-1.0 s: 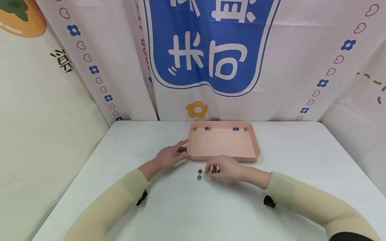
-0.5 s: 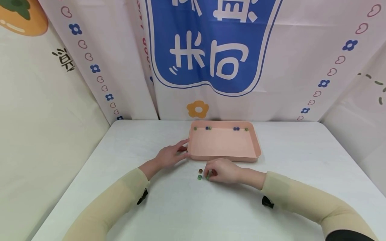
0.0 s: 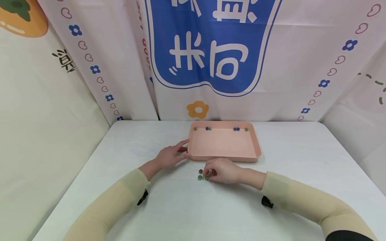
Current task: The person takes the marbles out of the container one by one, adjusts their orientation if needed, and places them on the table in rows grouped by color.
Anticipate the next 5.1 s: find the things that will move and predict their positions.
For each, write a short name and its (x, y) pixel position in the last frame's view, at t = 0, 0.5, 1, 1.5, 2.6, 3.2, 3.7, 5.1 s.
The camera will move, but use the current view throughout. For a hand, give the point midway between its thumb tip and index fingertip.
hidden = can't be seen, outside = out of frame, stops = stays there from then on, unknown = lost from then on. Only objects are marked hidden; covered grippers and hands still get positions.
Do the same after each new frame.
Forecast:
green glass marble: (210, 129) (210, 129) (210, 129) (210, 129) (210, 129) (212, 131) (213, 134) (216, 136)
right hand: (201, 177) (207, 157) (210, 134) (209, 123) (205, 129) (207, 133) (209, 135) (211, 138)

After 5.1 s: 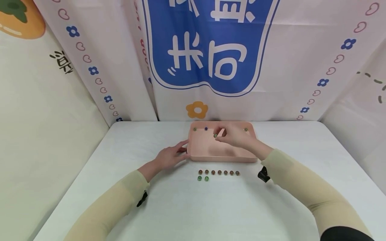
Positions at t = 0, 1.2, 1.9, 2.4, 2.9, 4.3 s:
green glass marble: (215, 136) (214, 171) (214, 178) stops
right hand: (210, 138) (209, 172) (208, 179) (209, 176) (227, 152) (241, 129)

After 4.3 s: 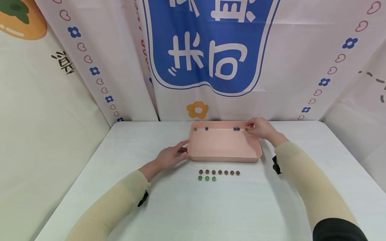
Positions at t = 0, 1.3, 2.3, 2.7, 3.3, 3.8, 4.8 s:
green glass marble: (247, 129) (247, 130) (246, 130) (241, 139) (233, 156) (228, 169) (221, 177)
right hand: (241, 129) (243, 132) (240, 131) (235, 140) (227, 157) (221, 170) (215, 179)

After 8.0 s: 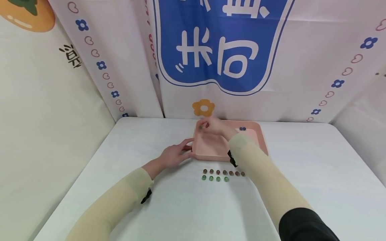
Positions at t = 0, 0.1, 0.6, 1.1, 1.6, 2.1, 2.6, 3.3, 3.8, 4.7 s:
green glass marble: (200, 127) (200, 127) (201, 130) (204, 133) (208, 130) (210, 133) (216, 141) (233, 159) (233, 172) (232, 178)
right hand: (194, 128) (193, 130) (196, 131) (199, 133) (204, 130) (205, 134) (209, 142) (225, 161) (227, 173) (227, 179)

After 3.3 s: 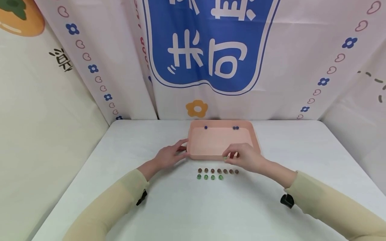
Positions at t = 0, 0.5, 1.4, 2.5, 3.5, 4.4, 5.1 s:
green glass marble: (226, 158) (226, 170) (226, 177) stops
right hand: (218, 160) (220, 172) (220, 178) (228, 137) (226, 130) (229, 134) (226, 131)

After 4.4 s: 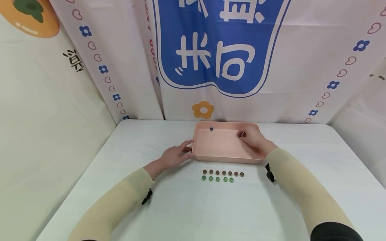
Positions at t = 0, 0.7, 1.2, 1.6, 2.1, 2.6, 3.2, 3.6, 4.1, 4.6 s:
blue glass marble: (239, 135) (239, 132) (239, 133) (235, 142) (222, 160) (209, 173) (204, 181) (204, 184) stops
right hand: (235, 136) (233, 132) (232, 134) (228, 143) (215, 161) (202, 174) (199, 182) (198, 185) (199, 180) (212, 166)

